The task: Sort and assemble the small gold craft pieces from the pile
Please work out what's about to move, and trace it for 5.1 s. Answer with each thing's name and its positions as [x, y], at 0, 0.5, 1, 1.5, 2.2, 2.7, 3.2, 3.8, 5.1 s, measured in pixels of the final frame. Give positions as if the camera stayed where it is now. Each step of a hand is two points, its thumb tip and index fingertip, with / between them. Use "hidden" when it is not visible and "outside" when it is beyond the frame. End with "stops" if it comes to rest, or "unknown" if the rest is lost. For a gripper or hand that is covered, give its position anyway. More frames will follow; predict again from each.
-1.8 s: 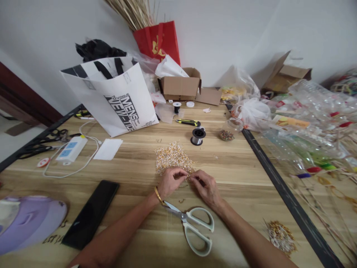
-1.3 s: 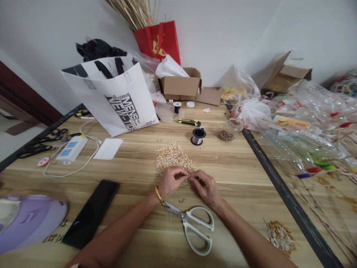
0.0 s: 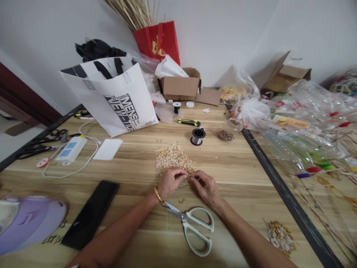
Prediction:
white-handled scissors: [185, 218] [185, 218] [185, 218] [185, 218] [185, 218] [185, 218] [185, 218] [189, 236] [177, 237]
left hand: [187, 175]/[189, 177] [187, 175]/[188, 177] [188, 175]/[188, 179] [187, 173]/[188, 177] [187, 176]/[188, 179] [186, 177]/[188, 180] [196, 213]/[194, 207] [202, 246]/[200, 233] [188, 177]/[187, 182]

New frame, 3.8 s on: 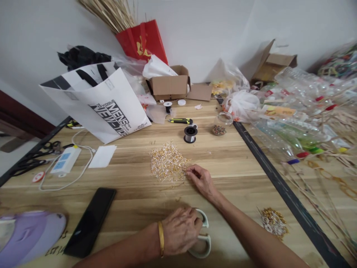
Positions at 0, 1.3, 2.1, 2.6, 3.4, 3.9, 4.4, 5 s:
white-handled scissors: [187, 232] [175, 234] stops
left hand: [199, 240]/[196, 228] [182, 176]/[181, 180] [181, 176]/[180, 180] [179, 188]/[179, 186] [173, 188]/[172, 189] [168, 187]/[167, 190] [164, 187]/[164, 191] [173, 197]/[171, 200]

